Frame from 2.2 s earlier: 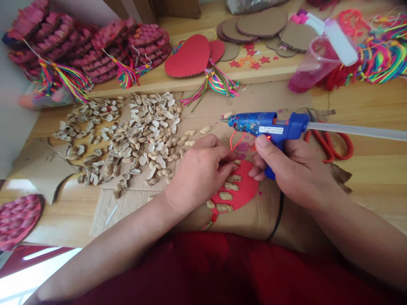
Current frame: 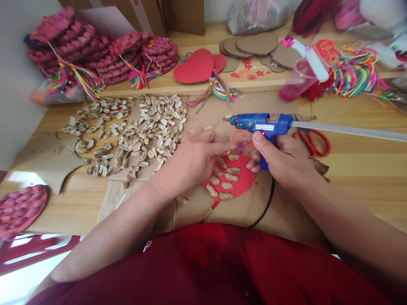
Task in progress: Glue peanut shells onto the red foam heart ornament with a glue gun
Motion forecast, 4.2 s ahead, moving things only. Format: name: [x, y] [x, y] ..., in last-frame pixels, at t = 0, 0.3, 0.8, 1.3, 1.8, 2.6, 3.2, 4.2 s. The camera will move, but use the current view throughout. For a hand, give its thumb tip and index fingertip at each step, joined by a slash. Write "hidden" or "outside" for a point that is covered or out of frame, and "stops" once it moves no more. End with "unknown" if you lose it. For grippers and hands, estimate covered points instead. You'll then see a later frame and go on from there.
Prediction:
blue hot glue gun: [263, 125] [262, 125] [274, 117] [276, 115] [277, 115] [265, 123] [262, 124] [262, 124]
left hand: [216, 150]/[237, 149] [210, 155]/[220, 147] [202, 158]/[216, 136] [203, 171]/[217, 136] [204, 173]/[218, 136] [224, 154]/[231, 155] stops
right hand: [252, 133]/[253, 149] [252, 132]/[252, 150] [261, 124]/[258, 137] [264, 124]/[258, 137] [263, 123]/[260, 137] [253, 132]/[251, 148] [251, 132]/[251, 149] [252, 133]/[247, 148]

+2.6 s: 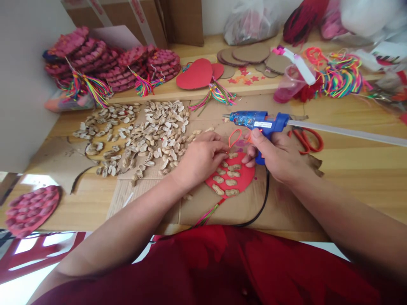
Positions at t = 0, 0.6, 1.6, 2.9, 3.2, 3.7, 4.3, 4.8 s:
left hand: [224, 152]/[231, 153] [226, 153]/[232, 156] [225, 153]/[231, 154] [217, 151]/[224, 155] [219, 152]/[226, 153] [227, 154]/[231, 154] [221, 149]/[229, 144] [213, 158]/[223, 155]
right hand: [250, 130]/[249, 146] [247, 129]/[248, 146] [248, 131]/[245, 146] [243, 137]/[239, 144] [246, 135]/[240, 142] [247, 134]/[241, 141] [251, 132]/[246, 141] [254, 129]/[251, 143]

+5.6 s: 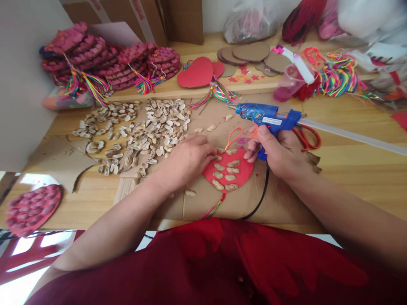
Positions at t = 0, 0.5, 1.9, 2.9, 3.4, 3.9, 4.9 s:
blue hot glue gun: [269, 117] [269, 117] [270, 117] [266, 107] [257, 104] [270, 105] [267, 110]
peanut shell half: [218, 158] [218, 158] [220, 158] [225, 145] [219, 141] [211, 200] [240, 202]
left hand: [214, 155]/[216, 155] [218, 158]/[221, 157] [218, 159]/[219, 158] [226, 150]/[225, 145] [216, 144]/[220, 141] [211, 208]/[212, 202] [239, 204]/[242, 202]
right hand: [258, 127]/[253, 139] [259, 126]/[251, 137] [259, 126]/[250, 136] [252, 116]/[243, 129] [246, 108]/[237, 124] [254, 112]/[255, 126] [255, 118]/[256, 126]

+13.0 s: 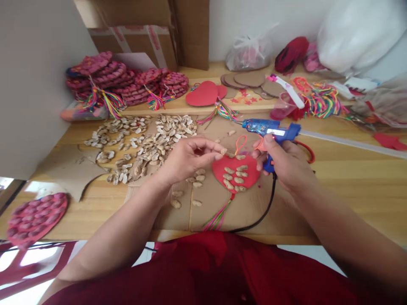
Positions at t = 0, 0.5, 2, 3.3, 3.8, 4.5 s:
blue hot glue gun: [272, 130] [270, 134] [267, 136] stops
peanut shell half: [223, 152] [233, 161] stops
left hand: [223, 155]/[222, 150] [232, 162]/[232, 161] [230, 160]/[230, 161] [223, 158]/[228, 158] [228, 159]/[230, 160] [229, 159]/[231, 161]
right hand: [262, 133]/[258, 145] [262, 138]/[256, 150] [260, 139]/[255, 152] stops

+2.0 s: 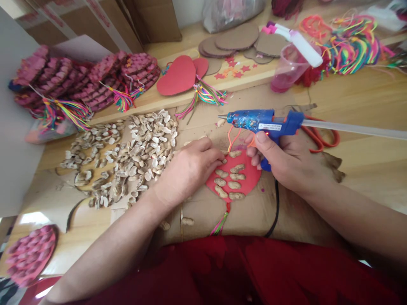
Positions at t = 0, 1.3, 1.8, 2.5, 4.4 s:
blue hot glue gun: [266, 124] [265, 123] [264, 123] [262, 124] [291, 111]
left hand: [221, 160]/[223, 161] [212, 159]/[219, 159] [218, 160]/[223, 160] [219, 159]/[224, 160] [240, 155]/[241, 154]
right hand: [254, 132]/[252, 147] [255, 133]/[249, 149] [253, 132]/[250, 149] [253, 133]/[249, 148] [279, 118]/[255, 140]

